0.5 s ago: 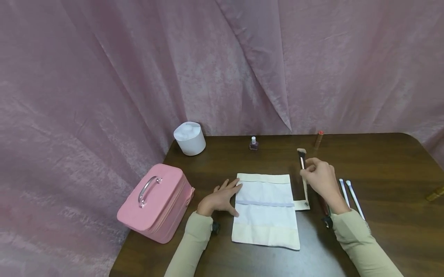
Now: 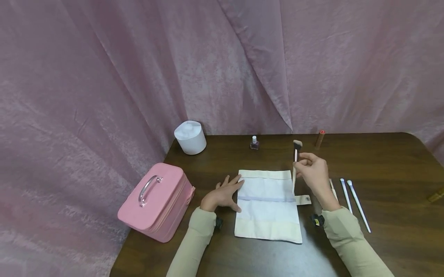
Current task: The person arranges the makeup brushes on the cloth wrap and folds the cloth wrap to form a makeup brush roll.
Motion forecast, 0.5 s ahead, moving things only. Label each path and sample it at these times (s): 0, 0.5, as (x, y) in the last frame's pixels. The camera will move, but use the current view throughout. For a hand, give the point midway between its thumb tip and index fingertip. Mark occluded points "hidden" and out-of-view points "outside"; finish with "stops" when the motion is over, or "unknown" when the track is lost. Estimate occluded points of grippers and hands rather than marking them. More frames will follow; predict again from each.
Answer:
cream-handled angled blush brush: (295, 167) (279, 169)
right hand: (293, 159) (278, 162)

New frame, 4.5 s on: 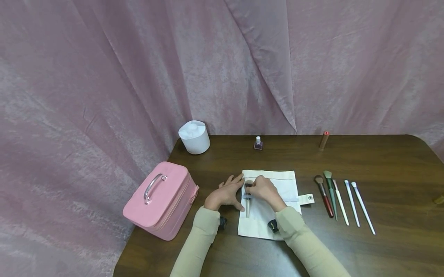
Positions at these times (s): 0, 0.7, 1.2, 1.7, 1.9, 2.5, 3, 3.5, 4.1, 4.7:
red-handled powder brush: (324, 196) (324, 196) (324, 196) (324, 196) (324, 196) (323, 196) (322, 196) (319, 192) (308, 182) (287, 172)
right hand: (249, 191) (249, 191) (259, 176) (277, 173) (287, 175) (319, 182) (317, 183) (313, 182) (301, 170) (287, 161)

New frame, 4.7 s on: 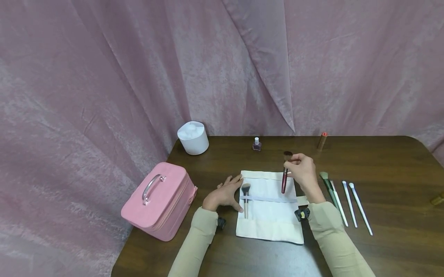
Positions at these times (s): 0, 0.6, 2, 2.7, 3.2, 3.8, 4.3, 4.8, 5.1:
red-handled powder brush: (285, 172) (269, 169) (260, 186) (260, 192) (260, 196) (260, 200) stops
right hand: (285, 162) (270, 161) (258, 177) (258, 180) (258, 184) (259, 189) (261, 192) (261, 189) (265, 181)

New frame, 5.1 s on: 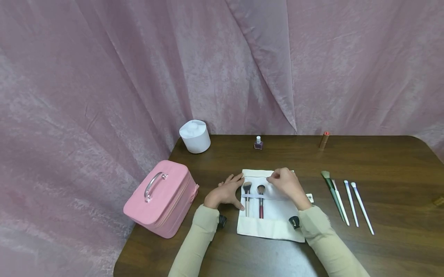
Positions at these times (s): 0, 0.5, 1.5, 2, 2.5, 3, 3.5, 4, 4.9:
green makeup brush: (334, 195) (334, 195) (334, 195) (334, 195) (331, 195) (326, 195) (321, 187) (312, 178) (286, 165)
right hand: (266, 180) (287, 177) (326, 183) (330, 189) (328, 188) (323, 187) (315, 181) (306, 171) (286, 161)

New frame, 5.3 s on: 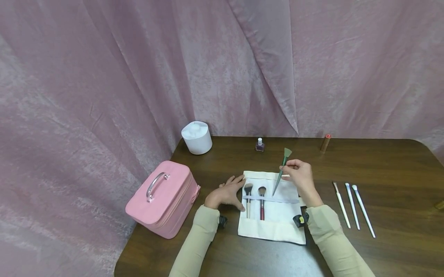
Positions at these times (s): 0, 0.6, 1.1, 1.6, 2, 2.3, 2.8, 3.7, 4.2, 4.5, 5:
green makeup brush: (281, 171) (279, 175) (276, 182) (273, 187) (272, 192) (271, 194) (271, 196) (272, 202) stops
right hand: (281, 166) (277, 169) (274, 176) (271, 180) (269, 182) (269, 183) (268, 186) (273, 189) (271, 192) (274, 186) (287, 175)

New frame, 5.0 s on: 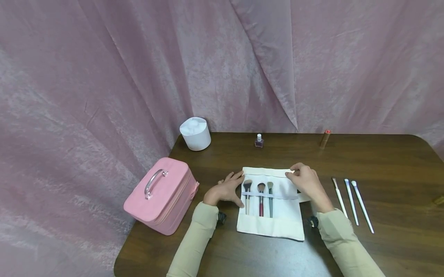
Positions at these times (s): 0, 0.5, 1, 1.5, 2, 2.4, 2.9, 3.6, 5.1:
thin cream makeup brush: (341, 200) (341, 200) (341, 200) (341, 201) (335, 200) (329, 196) (318, 190) (294, 174) (279, 184)
right hand: (286, 172) (311, 177) (332, 183) (336, 186) (332, 189) (322, 185) (309, 177) (293, 163) (278, 170)

